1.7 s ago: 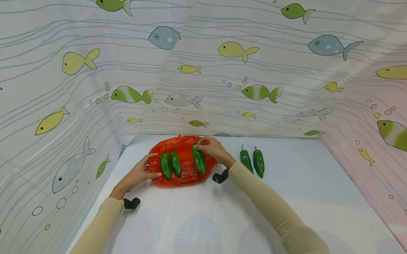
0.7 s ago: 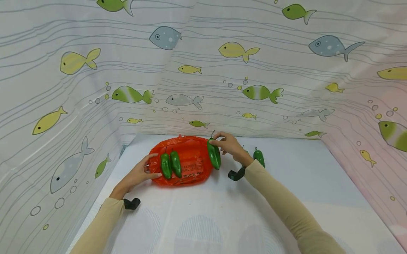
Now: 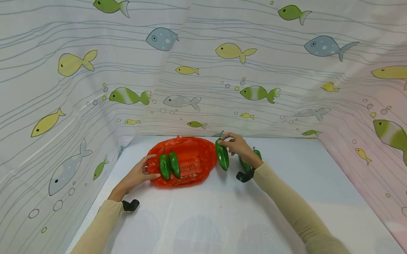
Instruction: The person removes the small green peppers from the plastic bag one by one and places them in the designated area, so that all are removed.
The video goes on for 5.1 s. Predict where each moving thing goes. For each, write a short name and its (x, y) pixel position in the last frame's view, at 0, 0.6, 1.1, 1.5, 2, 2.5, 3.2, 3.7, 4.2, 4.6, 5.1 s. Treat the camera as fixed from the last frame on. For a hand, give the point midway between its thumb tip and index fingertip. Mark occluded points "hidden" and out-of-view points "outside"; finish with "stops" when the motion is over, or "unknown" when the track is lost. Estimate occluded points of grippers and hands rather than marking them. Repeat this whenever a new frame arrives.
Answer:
small green pepper: (223, 155) (233, 156) (242, 158) (249, 160) (256, 161) (263, 162) (267, 163) stops
right hand: (216, 142) (228, 143) (237, 145) (244, 146) (252, 147) (260, 149) (265, 151) (265, 152) (267, 154) (270, 152) (264, 148)

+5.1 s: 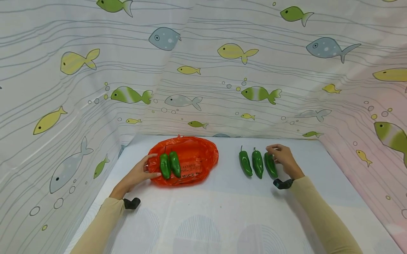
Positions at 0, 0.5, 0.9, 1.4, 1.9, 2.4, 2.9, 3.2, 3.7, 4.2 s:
right hand: (265, 148) (247, 146) (231, 145) (211, 147) (192, 152) (181, 155) (174, 155) (171, 156) stops

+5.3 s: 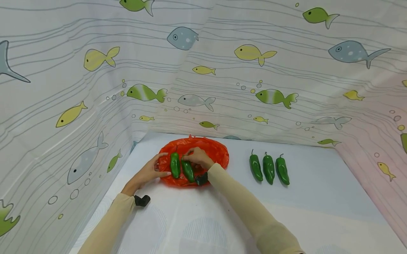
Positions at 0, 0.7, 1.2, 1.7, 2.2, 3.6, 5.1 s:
small green pepper: (188, 169) (190, 168) (195, 165) (199, 164) (207, 160) (240, 158) (276, 166)
right hand: (179, 159) (180, 157) (185, 152) (193, 151) (201, 146) (235, 144) (274, 152)

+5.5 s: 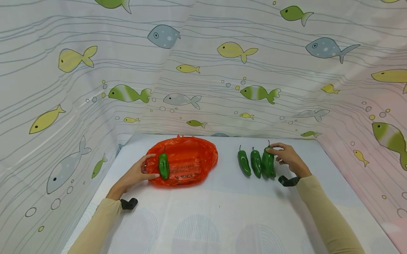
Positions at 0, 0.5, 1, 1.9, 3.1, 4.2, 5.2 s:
small green pepper: (268, 162) (271, 161) (278, 161) (283, 162) (277, 163) stops
right hand: (265, 149) (269, 147) (274, 147) (277, 150) (274, 146) (235, 142) (193, 152)

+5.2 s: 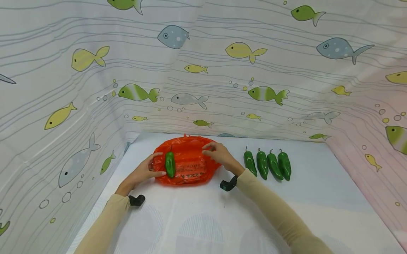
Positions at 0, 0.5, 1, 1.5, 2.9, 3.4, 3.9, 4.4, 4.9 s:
small green pepper: (170, 164) (170, 164) (170, 164) (171, 165) (170, 165) (175, 169) (179, 170) (184, 169) (189, 167)
right hand: (199, 151) (180, 155) (172, 159) (166, 159) (167, 156) (166, 161) (170, 159) (176, 157) (181, 155)

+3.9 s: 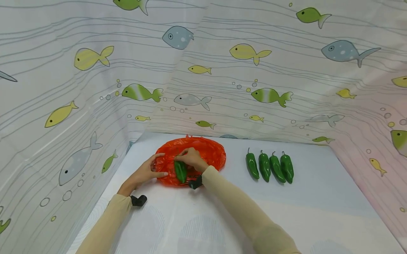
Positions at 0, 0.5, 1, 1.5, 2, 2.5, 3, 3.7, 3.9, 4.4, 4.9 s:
small green pepper: (181, 170) (186, 170) (191, 168) (201, 165) (212, 163) (223, 162) (234, 160) (251, 161) (257, 161) (270, 163) (285, 164)
right hand: (172, 159) (178, 157) (183, 155) (193, 152) (205, 151) (217, 149) (228, 147) (246, 147) (251, 147) (266, 149) (280, 149)

